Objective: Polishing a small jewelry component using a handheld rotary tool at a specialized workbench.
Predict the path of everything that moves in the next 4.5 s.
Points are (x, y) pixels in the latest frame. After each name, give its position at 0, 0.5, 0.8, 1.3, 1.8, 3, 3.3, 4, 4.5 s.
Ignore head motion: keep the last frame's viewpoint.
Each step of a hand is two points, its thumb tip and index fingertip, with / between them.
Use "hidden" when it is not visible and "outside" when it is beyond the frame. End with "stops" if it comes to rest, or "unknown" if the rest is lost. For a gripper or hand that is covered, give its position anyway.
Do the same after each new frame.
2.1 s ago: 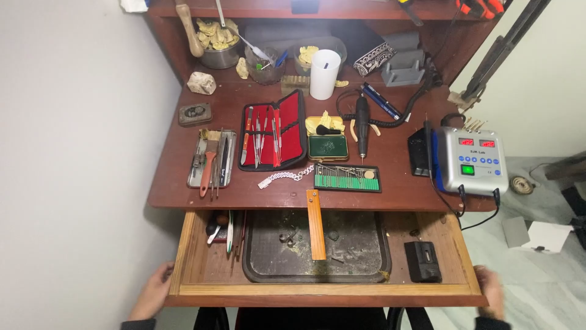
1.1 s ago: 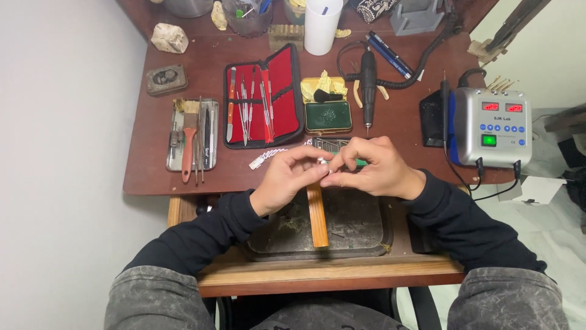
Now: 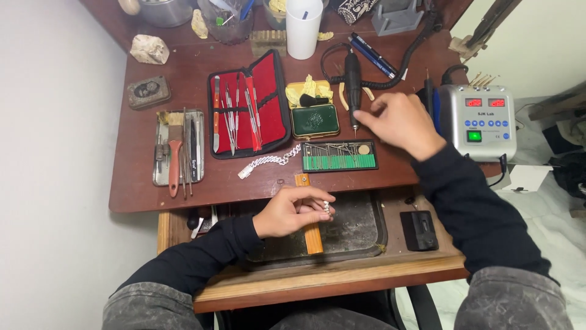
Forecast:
black rotary tool handpiece: (353, 87) (359, 82) (390, 76) (394, 154) (383, 175) (392, 181) (393, 183) (387, 191) (386, 192)
small silver chain-link piece: (327, 207) (330, 210) (329, 208) hidden hidden (316, 195) (311, 197) (312, 208) (312, 210)
left hand: (330, 219)/(335, 197) (331, 219)/(337, 201) (331, 219)/(337, 200) (328, 255)/(348, 254) (335, 269)/(351, 264) (319, 207)/(315, 182) (316, 208)/(308, 176) (317, 218)/(309, 199) (316, 219)/(308, 202)
right hand: (362, 113)/(376, 111) (352, 106)/(361, 109) (360, 108)/(364, 101) (354, 179)/(346, 171) (349, 197)/(342, 188) (345, 196)/(350, 178) (339, 201)/(345, 183) (331, 214)/(342, 194) (333, 216)/(341, 197)

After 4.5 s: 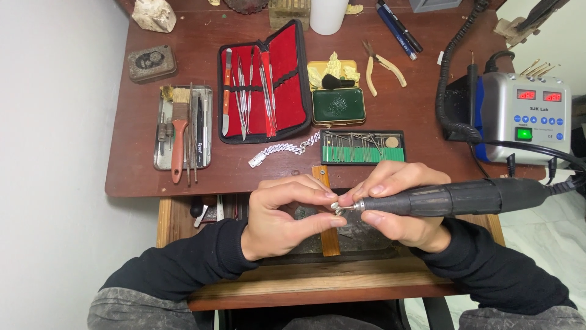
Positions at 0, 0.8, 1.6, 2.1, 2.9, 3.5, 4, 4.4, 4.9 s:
black rotary tool handpiece: (452, 199) (451, 198) (444, 188) (440, 181) (434, 172) (433, 172) (434, 174) (433, 174) (426, 163)
small silver chain-link piece: (336, 209) (337, 209) (336, 212) (335, 205) (334, 198) (334, 199) (334, 200) (334, 202) (328, 193)
left hand: (340, 220)/(333, 200) (340, 221)/(333, 201) (338, 223)/(333, 201) (339, 217)/(332, 196) (339, 212)/(333, 190) (338, 211)/(332, 189) (338, 211)/(332, 190) (339, 212)/(333, 191) (335, 204)/(332, 183)
right hand: (361, 218)/(373, 197) (361, 217)/(373, 196) (368, 213)/(374, 193) (365, 202)/(372, 185) (359, 194)/(365, 178) (360, 196)/(366, 178) (360, 195)/(367, 179) (361, 196)/(366, 180) (375, 181)/(372, 166)

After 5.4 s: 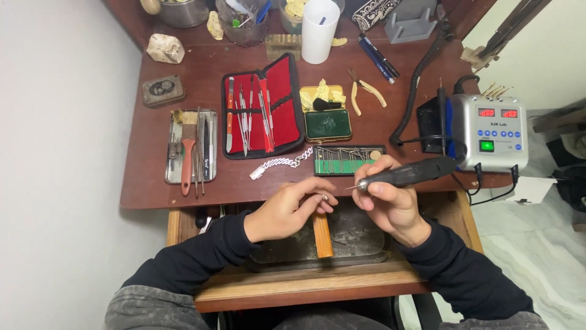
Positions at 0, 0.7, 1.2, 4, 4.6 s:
black rotary tool handpiece: (407, 175) (408, 177) (398, 171) (334, 120) (345, 124)
small silver chain-link piece: (325, 197) (293, 179) hidden (292, 162) hidden
left hand: (318, 197)/(335, 190) (289, 176)/(297, 173) (326, 193)/(323, 163) (309, 120)/(305, 102) (305, 137)/(299, 108)
right hand: (372, 188)/(372, 171) (371, 189)/(372, 174) (370, 177)/(361, 166) outside (316, 155)/(327, 107)

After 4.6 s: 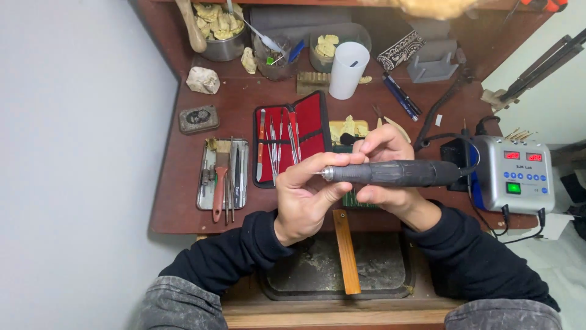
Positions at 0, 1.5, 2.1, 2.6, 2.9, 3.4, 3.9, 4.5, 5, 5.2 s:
black rotary tool handpiece: (392, 173) (425, 212) (418, 213) (421, 219) (422, 221) stops
small silver chain-link piece: hidden (348, 211) (345, 208) (343, 219) (344, 222) (345, 225) stops
left hand: (355, 184)/(350, 157) (344, 215)/(340, 206) (344, 219)/(334, 194) (347, 231)/(343, 209) (349, 236)/(344, 213) (350, 240)/(345, 217) stops
right hand: (360, 199)/(370, 153) (371, 223)/(375, 208) (361, 219)/(366, 205) (361, 227)/(366, 215) (362, 230)/(367, 218) (363, 233)/(368, 221) stops

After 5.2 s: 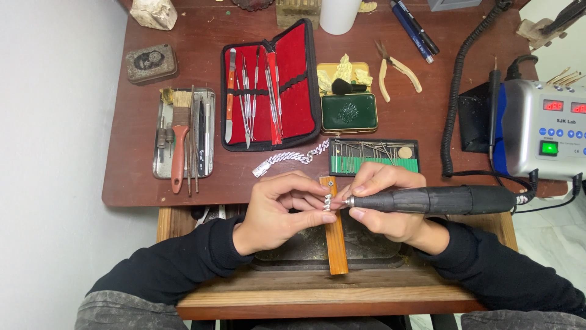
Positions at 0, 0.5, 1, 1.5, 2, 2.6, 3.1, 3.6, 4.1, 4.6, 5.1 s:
black rotary tool handpiece: (430, 200) (431, 200) (431, 201) (432, 201) (431, 201) (432, 202) (434, 203) (437, 210) (433, 204) stops
small silver chain-link piece: (327, 202) (327, 202) (328, 202) (328, 203) (328, 204) (328, 205) (327, 206) (327, 217) stops
left hand: (333, 218)/(329, 190) (334, 219)/(330, 191) (334, 218)/(329, 192) (333, 219)/(329, 191) (334, 221)/(330, 193) (334, 222)/(329, 193) (333, 223)/(329, 194) (334, 234)/(329, 203) stops
right hand: (350, 212)/(356, 195) (351, 213)/(357, 198) (351, 212)/(357, 197) (351, 212)/(358, 196) (351, 214)/(358, 198) (351, 216)/(358, 199) (354, 216)/(360, 201) (359, 231)/(365, 210) (355, 221)/(360, 203) stops

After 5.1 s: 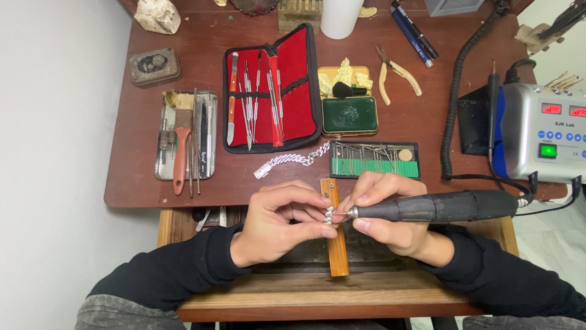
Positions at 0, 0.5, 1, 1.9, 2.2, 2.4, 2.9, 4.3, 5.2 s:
black rotary tool handpiece: (433, 207) (432, 208) (432, 208) (438, 205) (445, 200) (443, 198) (393, 190) (398, 178) (394, 201)
small silver chain-link piece: (329, 215) (329, 216) (328, 216) (317, 190) (300, 171) (299, 175) hidden (300, 179) (300, 179)
cream-handled pliers: (391, 72) (391, 72) (391, 72) (391, 72) (391, 72) (391, 72) (391, 72) (458, 55) (497, 149)
left hand: (334, 234)/(330, 203) (334, 235)/(330, 203) (334, 235)/(330, 203) (322, 199)/(320, 179) (297, 176)/(304, 167) (297, 180)/(300, 171) (378, 223)/(370, 177) (397, 187)/(425, 146) (386, 205)/(419, 171)
right hand: (355, 222)/(360, 207) (355, 226)/(360, 208) (355, 224)/(361, 207) (362, 219)/(366, 203) (374, 214)/(376, 196) (373, 213)/(374, 194) (352, 196)/(350, 183) (491, 69)/(450, 72) (494, 161)/(486, 106)

